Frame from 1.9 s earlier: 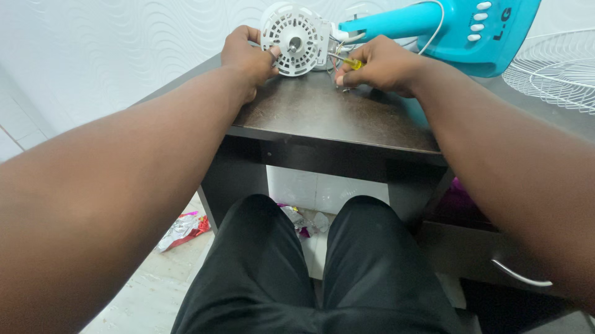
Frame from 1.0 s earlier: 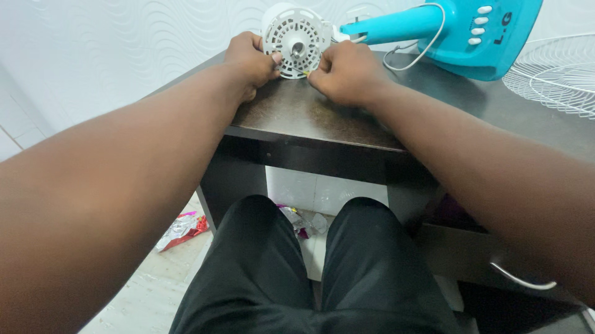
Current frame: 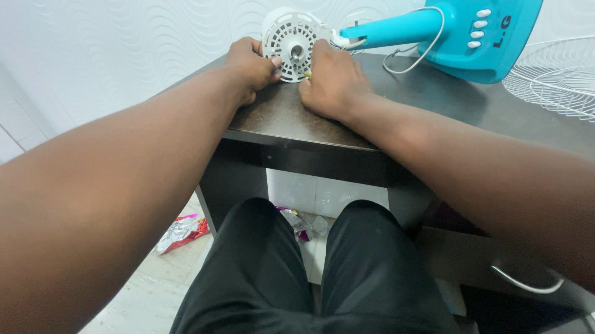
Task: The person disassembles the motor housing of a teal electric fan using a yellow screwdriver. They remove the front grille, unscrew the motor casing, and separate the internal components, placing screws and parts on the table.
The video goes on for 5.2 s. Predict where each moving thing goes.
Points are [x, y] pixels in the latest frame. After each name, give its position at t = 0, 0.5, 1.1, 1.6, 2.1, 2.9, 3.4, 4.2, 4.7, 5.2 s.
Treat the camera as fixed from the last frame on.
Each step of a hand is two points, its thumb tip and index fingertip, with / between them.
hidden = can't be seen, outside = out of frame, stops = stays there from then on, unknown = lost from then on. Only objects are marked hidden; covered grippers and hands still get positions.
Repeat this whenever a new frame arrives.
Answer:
yellow screwdriver: [308, 75] [306, 73] [302, 71] [306, 73] [321, 70] [323, 67] [315, 60] [326, 49] [348, 42] [360, 45]
white perforated motor cover: [295, 49] [293, 49] [291, 49] [292, 49] [293, 49] [294, 49] [295, 48] [297, 51] [306, 57] [314, 60]
teal fan with white motor head: [400, 30] [401, 29] [399, 30] [400, 30] [402, 29] [402, 29] [402, 29] [402, 29] [412, 29] [415, 25]
left hand: [280, 57]/[272, 56] [280, 55]/[272, 56] [278, 57]/[272, 58] [275, 58]/[267, 59] [276, 58]/[269, 59] [277, 58]/[272, 46] [279, 58]/[274, 48] [282, 61]/[277, 53] [291, 67]/[287, 59] [298, 71]/[295, 68]
right hand: [309, 80]/[322, 60] [309, 82]/[299, 73] [302, 70]/[301, 50] [303, 80]/[313, 49] [325, 69]/[337, 63] [324, 72]/[337, 67] [305, 71]/[318, 62] [313, 52]/[333, 55] [333, 48]/[347, 66] [344, 60]/[344, 64]

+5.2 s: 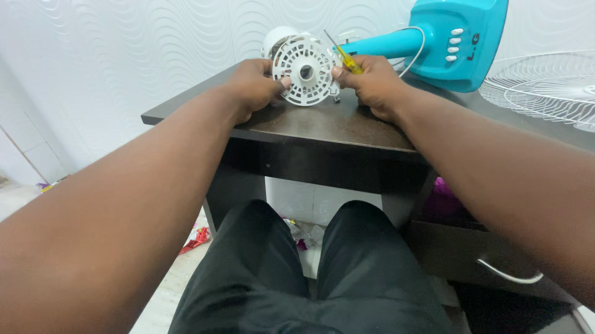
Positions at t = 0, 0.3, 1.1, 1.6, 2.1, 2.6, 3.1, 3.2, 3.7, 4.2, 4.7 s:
yellow screwdriver: [347, 58] [358, 58] [368, 66] [367, 65] [372, 62] [371, 61] [373, 60] [373, 60] [376, 59] [404, 44] [442, 50]
white perforated motor cover: [306, 71] [316, 68] [339, 83] [339, 80] [337, 73] [337, 71] [337, 69] [337, 69] [339, 67] [361, 41] [390, 71]
left hand: [291, 81]/[288, 79] [300, 78]/[294, 73] [318, 102]/[323, 84] [317, 99]/[321, 96] [312, 89]/[316, 77] [312, 87]/[318, 76] [313, 87]/[315, 73] [313, 86]/[316, 72] [317, 85]/[317, 67] [318, 89]/[316, 67] [322, 101]/[315, 95]
right hand: [332, 72]/[333, 76] [344, 70]/[348, 78] [356, 83]/[363, 59] [354, 84]/[363, 67] [353, 78]/[364, 64] [355, 75]/[364, 64] [356, 73]/[364, 64] [358, 71]/[363, 63] [359, 70]/[366, 62] [390, 44]/[388, 53] [426, 59]/[435, 66]

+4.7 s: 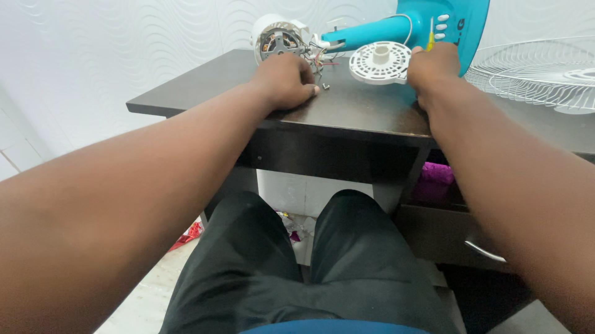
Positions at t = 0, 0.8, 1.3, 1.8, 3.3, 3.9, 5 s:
yellow screwdriver: [431, 40] [420, 50] [410, 64] [439, 62] [484, 81] [441, 89] hidden
white perforated motor cover: [381, 62] [387, 85] [393, 84] [413, 89] [467, 98] hidden [451, 106]
left hand: [313, 92]/[306, 86] [330, 84]/[317, 79] [332, 86]/[320, 79] [353, 78]/[341, 78] [430, 102]/[436, 95] [376, 85]/[375, 79] [325, 90]/[319, 86]
right hand: [416, 49]/[425, 57] [407, 57]/[420, 65] [393, 82]/[421, 72] [426, 72]/[445, 75] [475, 94]/[492, 86] [424, 98]/[444, 83] [328, 92]/[325, 84]

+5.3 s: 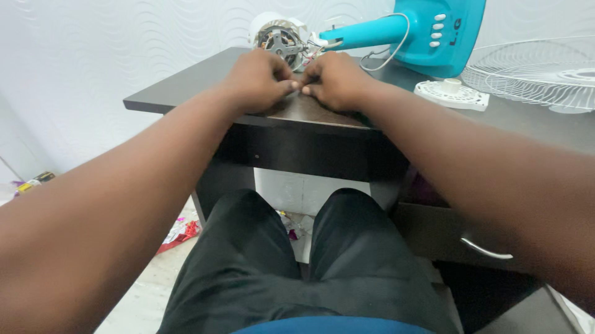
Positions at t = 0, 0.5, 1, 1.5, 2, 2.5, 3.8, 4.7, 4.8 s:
left hand: [294, 87]/[287, 84] [232, 89]/[228, 89] [204, 98]/[199, 100] [200, 102]/[202, 98] [196, 102]/[201, 98] [201, 104]/[200, 101] [196, 95]/[200, 95] [200, 100]/[201, 90] [199, 100]/[202, 89]
right hand: [306, 94]/[304, 85] [262, 101]/[260, 95] [227, 99]/[227, 98] [210, 97]/[208, 87] [210, 103]/[217, 98] [209, 104]/[218, 100] [248, 85]/[244, 79] [230, 99]/[227, 91] [229, 99]/[225, 94]

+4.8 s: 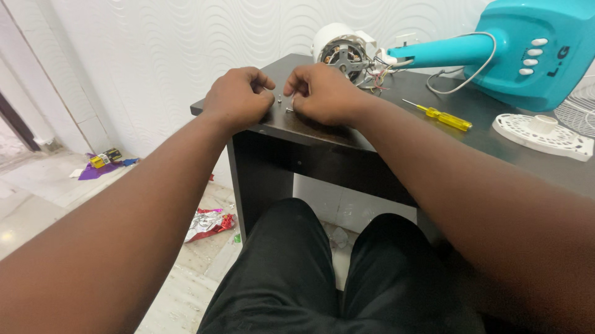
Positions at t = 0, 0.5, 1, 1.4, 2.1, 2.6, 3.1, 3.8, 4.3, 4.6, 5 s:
small silver screw: [289, 109] [290, 106] hidden hidden [272, 102] [269, 100] [276, 97] stops
left hand: [265, 98]/[268, 88] [262, 101]/[266, 90] [262, 95]/[265, 87] [264, 97]/[267, 89] [267, 99]/[261, 100] [265, 98]/[262, 97] [269, 80]/[264, 78] [325, 73]/[316, 73] [325, 68]/[313, 66] [331, 67]/[312, 67] [323, 39]/[318, 66]
right hand: [294, 100]/[291, 95] [286, 99]/[291, 97] [277, 103]/[280, 91] [273, 102]/[283, 86] [273, 103]/[279, 100] [272, 101]/[276, 99] [310, 90]/[311, 90] [340, 68]/[340, 79] [345, 70]/[347, 78] [346, 72]/[348, 78] [345, 65]/[347, 79]

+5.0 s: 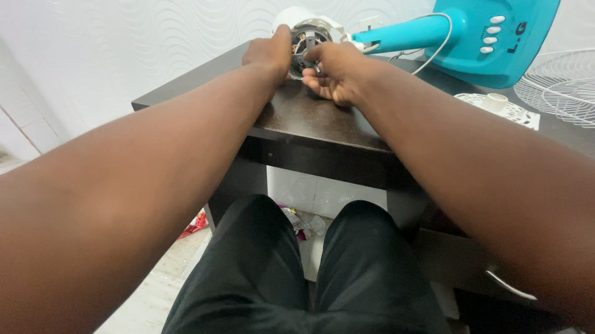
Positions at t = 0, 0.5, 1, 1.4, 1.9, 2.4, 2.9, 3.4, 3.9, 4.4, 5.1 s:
left hand: [281, 26]/[281, 56] [284, 12]/[283, 56] [296, 11]/[297, 51] [293, 16]/[280, 53] [269, 19]/[253, 33] [272, 26]/[267, 32] [263, 23]/[265, 36] [260, 12]/[269, 27] [261, 20]/[275, 35] [255, 12]/[264, 37] [252, 3]/[276, 19]
right hand: [306, 53]/[310, 68] [303, 60]/[312, 69] [312, 53]/[305, 65] [303, 53]/[305, 64] [308, 57]/[304, 65] [314, 55]/[310, 62] [320, 51]/[314, 57] [321, 45]/[312, 50] [316, 48]/[309, 52] [313, 47]/[312, 52] [308, 41]/[311, 52]

